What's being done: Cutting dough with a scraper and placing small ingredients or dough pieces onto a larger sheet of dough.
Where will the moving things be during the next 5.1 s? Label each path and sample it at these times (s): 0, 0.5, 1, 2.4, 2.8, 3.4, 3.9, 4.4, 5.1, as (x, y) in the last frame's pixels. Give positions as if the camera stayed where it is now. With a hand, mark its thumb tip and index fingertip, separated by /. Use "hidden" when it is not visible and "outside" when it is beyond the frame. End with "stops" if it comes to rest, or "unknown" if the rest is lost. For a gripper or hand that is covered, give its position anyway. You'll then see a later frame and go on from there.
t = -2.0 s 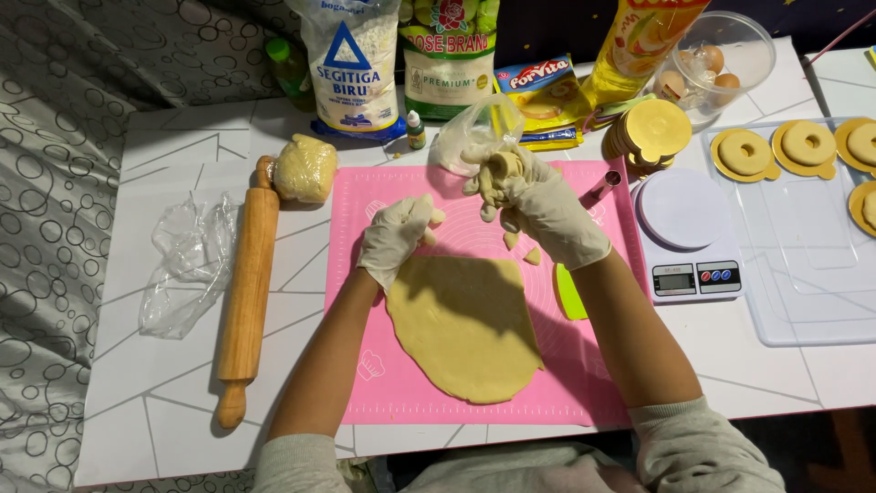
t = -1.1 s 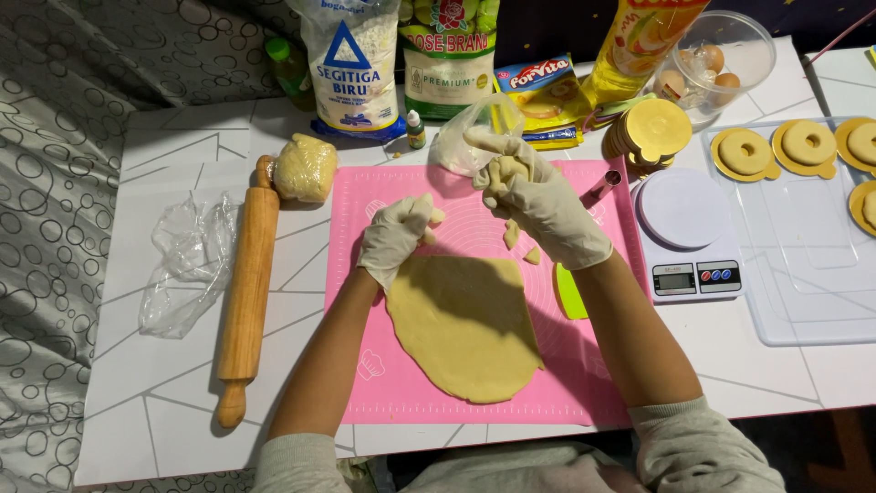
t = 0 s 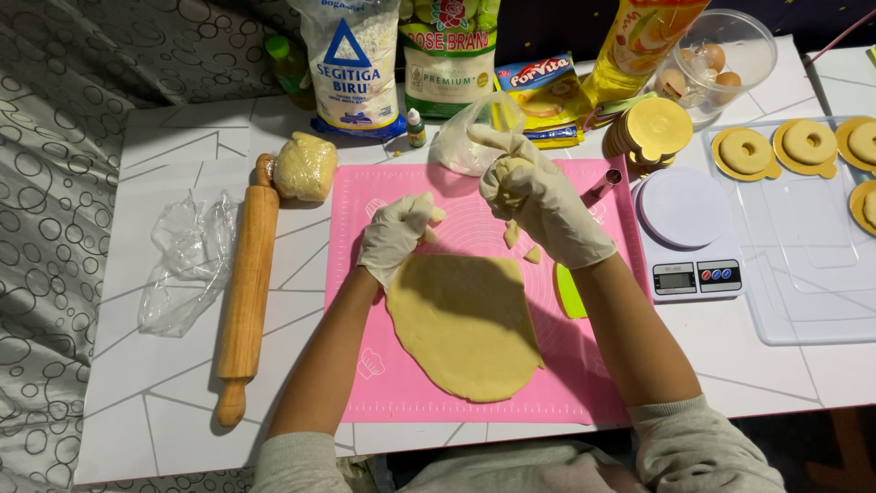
small lump of pale yellow dough: (512, 175) (502, 183) (497, 174) (505, 174) (513, 166) (525, 173) (535, 180) (508, 168) (507, 175)
right hand: (507, 187)/(480, 131) (508, 163)/(473, 154) (511, 184)/(474, 129) (498, 179)/(478, 129) (503, 179)/(481, 134) (537, 138)/(516, 183) (538, 125)/(525, 183) (524, 132)/(517, 177) (518, 133)/(486, 156)

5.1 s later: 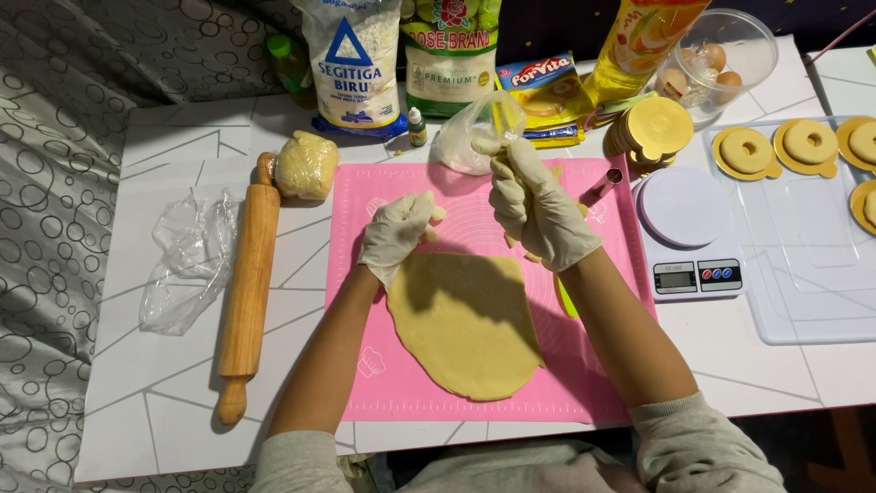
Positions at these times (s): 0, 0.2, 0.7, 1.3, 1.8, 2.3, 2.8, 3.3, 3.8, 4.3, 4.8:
small lump of pale yellow dough: (506, 175) (508, 178) (512, 181) (533, 178) (541, 181) (517, 178) (524, 180) (504, 178) (518, 178) (533, 179) (525, 188)
right hand: (518, 134)/(486, 157) (502, 141)/(476, 146) (512, 142)/(477, 153) (537, 131)/(516, 151) (544, 125)/(514, 148) (528, 132)/(499, 124) (527, 136)/(496, 141) (515, 137)/(475, 140) (490, 156)/(473, 147) (521, 131)/(518, 187) (505, 143)/(506, 164)

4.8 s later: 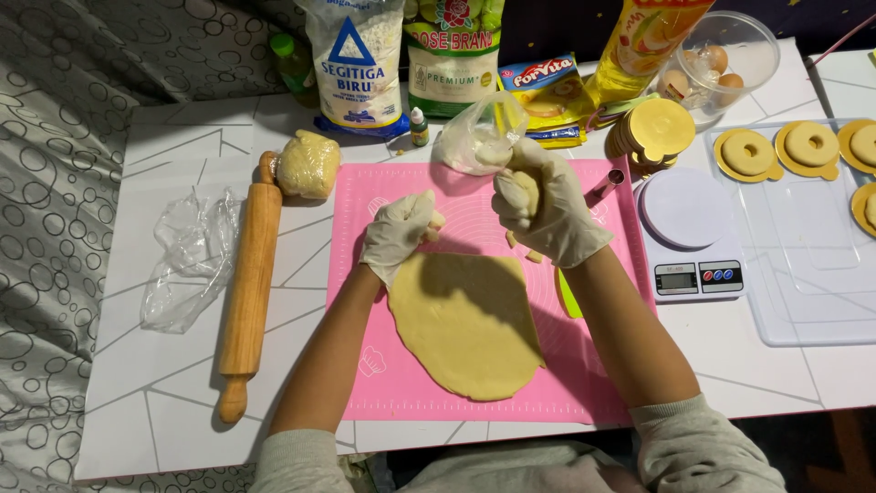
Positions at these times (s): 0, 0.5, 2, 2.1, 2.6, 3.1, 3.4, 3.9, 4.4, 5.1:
small lump of pale yellow dough: (526, 188) (497, 188) (536, 187) (536, 188) (528, 184) (517, 180) (522, 182) (525, 191) (504, 191) (517, 192)
right hand: (505, 143)/(506, 164) (497, 159)/(468, 140) (531, 127)/(515, 179) (548, 124)/(518, 189) (528, 132)/(512, 172) (531, 125)/(492, 153) (519, 141)/(495, 173) (504, 149)/(478, 132) (508, 157)/(484, 126) (511, 139)/(482, 147)

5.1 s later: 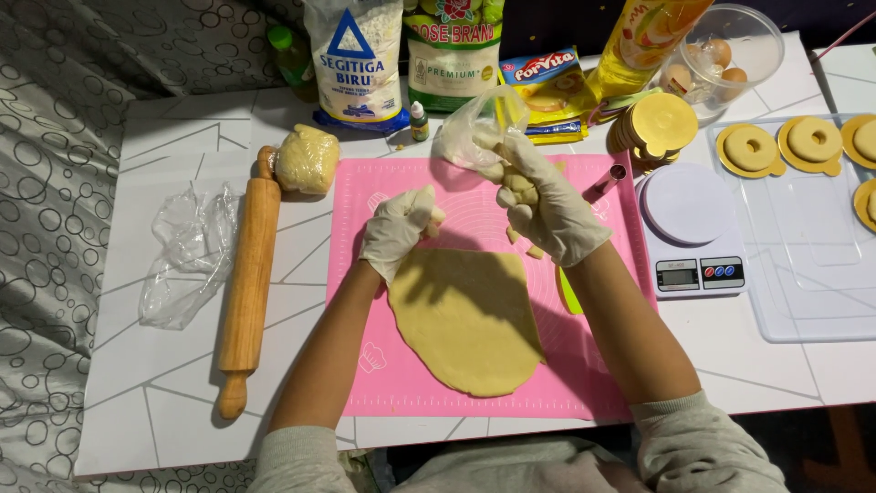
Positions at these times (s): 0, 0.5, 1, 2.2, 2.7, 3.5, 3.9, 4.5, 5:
small lump of pale yellow dough: (519, 188) (524, 183) (539, 176) (533, 191) (538, 182) (526, 181) (540, 175) (517, 190) (524, 175)
right hand: (513, 133)/(484, 142) (511, 138)/(482, 151) (535, 127)/(513, 158) (513, 134)/(519, 190) (541, 119)/(496, 156) (524, 122)/(488, 135) (550, 118)/(508, 166) (511, 132)/(487, 145) (495, 139)/(484, 133)

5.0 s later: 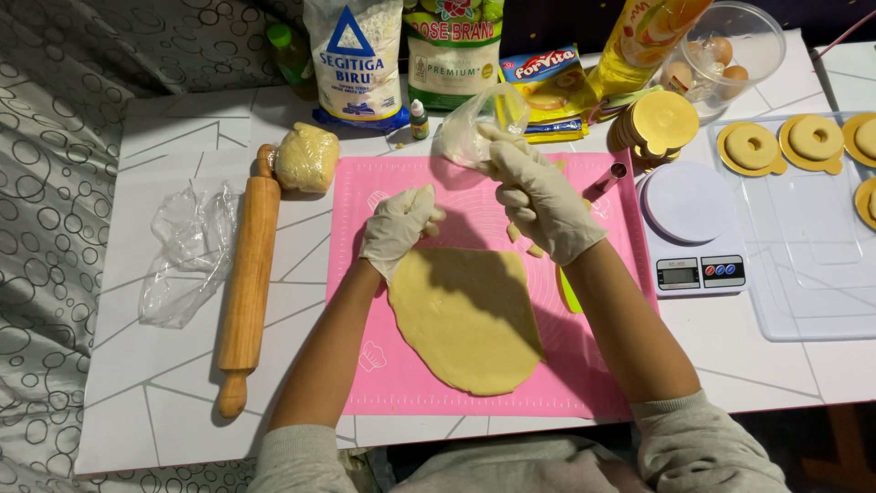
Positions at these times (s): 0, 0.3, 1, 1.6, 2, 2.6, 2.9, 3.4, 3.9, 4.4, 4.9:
small lump of pale yellow dough: (524, 174) (529, 164) (528, 172) (525, 186) (515, 186) (535, 185) (533, 185) (528, 186) (524, 187) (463, 176) (398, 214)
left hand: (435, 192)/(440, 214) (439, 191)/(445, 211) (436, 192)/(444, 213) (435, 192)/(442, 215) (439, 192)/(445, 214) (434, 194)/(441, 216) (438, 193)/(442, 218) (440, 195)/(441, 222) (435, 192)/(438, 225) (398, 167)/(458, 187) (384, 168)/(416, 197)
right hand: (495, 137)/(484, 131) (547, 110)/(488, 133) (543, 111)/(497, 157) (512, 135)/(489, 129) (516, 129)/(485, 128) (541, 118)/(507, 164) (512, 134)/(486, 131) (496, 151)/(477, 158) (510, 133)/(507, 173) (467, 191)/(464, 150) (494, 218)/(486, 223)

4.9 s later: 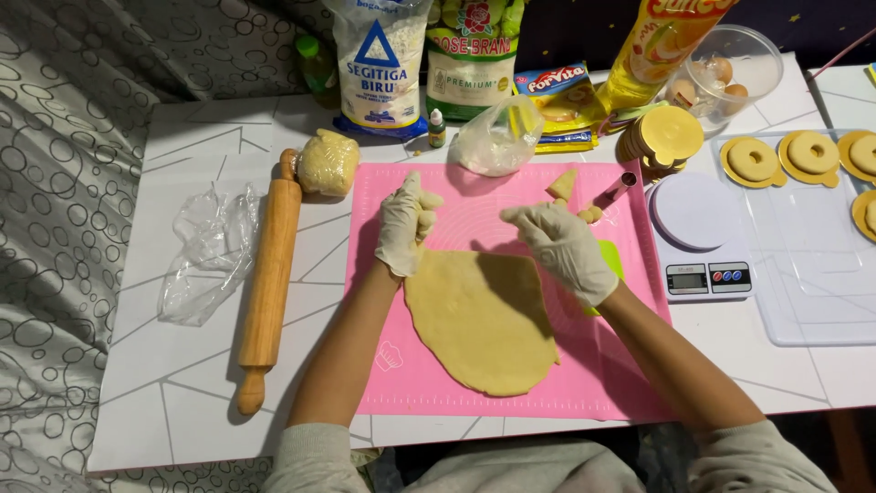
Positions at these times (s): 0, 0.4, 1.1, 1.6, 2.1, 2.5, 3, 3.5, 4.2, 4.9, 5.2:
small lump of pale yellow dough: (422, 216) (410, 213) (417, 215) (403, 210) (416, 198) (410, 209) (415, 200) (405, 214) (409, 210) (417, 207) (414, 220)
left hand: (410, 172)/(439, 201) (392, 173)/(427, 188) (420, 181)/(436, 195) (402, 175)/(425, 198) (408, 176)/(428, 167) (401, 167)/(424, 188) (408, 172)/(427, 169) (410, 182)/(424, 192) (403, 175)/(430, 193) (415, 174)/(441, 185) (412, 173)/(426, 204)
right hand: (517, 221)/(508, 226) (551, 252)/(563, 278) (551, 248)/(563, 276) (553, 250)/(562, 275) (552, 249)/(560, 272) (553, 248)/(560, 272) (552, 249)/(558, 274) (551, 247)/(561, 275) (553, 249)/(561, 275) stops

